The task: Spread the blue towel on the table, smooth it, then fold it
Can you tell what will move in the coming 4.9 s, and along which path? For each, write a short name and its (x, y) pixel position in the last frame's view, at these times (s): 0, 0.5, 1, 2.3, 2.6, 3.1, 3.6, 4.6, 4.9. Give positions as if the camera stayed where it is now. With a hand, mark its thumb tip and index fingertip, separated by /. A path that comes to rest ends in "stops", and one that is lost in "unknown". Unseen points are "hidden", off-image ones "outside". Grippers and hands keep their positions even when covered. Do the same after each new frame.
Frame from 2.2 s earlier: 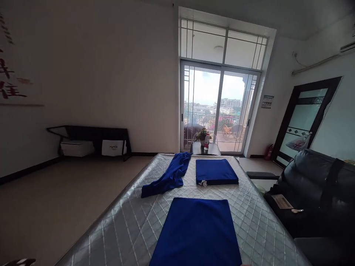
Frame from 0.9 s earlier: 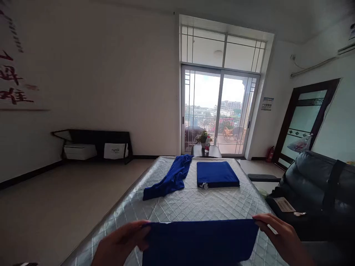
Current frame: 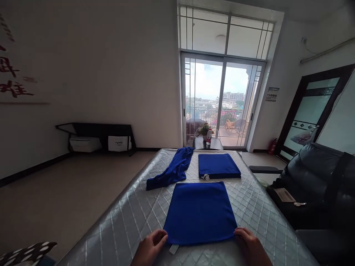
blue towel: (200, 210) (200, 219) (199, 216) stops
left hand: (171, 234)/(168, 240) (157, 254)/(163, 250) unknown
right hand: (237, 236)/(233, 237) (242, 253)/(235, 253) (229, 237)/(226, 230) (222, 224)/(225, 211) (221, 220)/(225, 208) (224, 222)/(225, 209) (222, 221)/(225, 209) (219, 197)/(221, 189) (220, 198)/(221, 189)

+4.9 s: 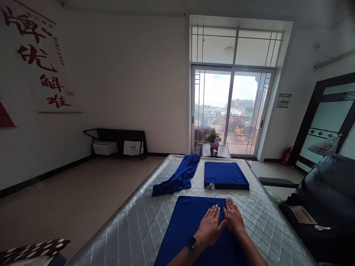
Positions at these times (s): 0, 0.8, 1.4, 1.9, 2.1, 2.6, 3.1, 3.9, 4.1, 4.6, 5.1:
left hand: (223, 221)/(219, 209) (192, 203)/(187, 196) (189, 204)/(183, 196) (212, 205)/(208, 196) (231, 211)/(230, 201) (208, 205)/(203, 197) (190, 205)/(183, 197) stops

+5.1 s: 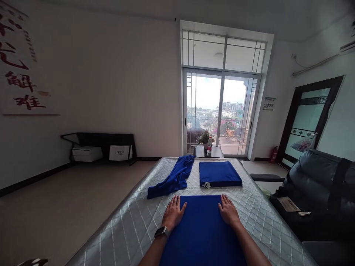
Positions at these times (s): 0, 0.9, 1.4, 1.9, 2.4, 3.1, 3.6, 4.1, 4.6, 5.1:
left hand: (186, 203)/(179, 196) (185, 203)/(179, 196) (185, 203)/(179, 196) (185, 204)/(179, 196) (185, 204)/(179, 196) (189, 199)/(180, 195) (225, 206)/(221, 198) unknown

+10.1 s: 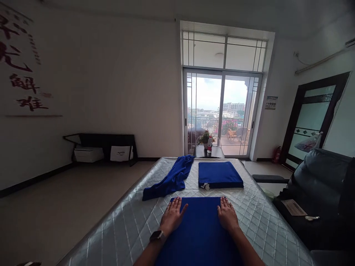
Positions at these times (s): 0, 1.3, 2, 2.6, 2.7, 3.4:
left hand: (186, 207)/(183, 199) (180, 209)/(174, 200) (210, 207)/(205, 199) (194, 210)/(191, 200) (184, 209)/(181, 200) (179, 208)/(173, 200)

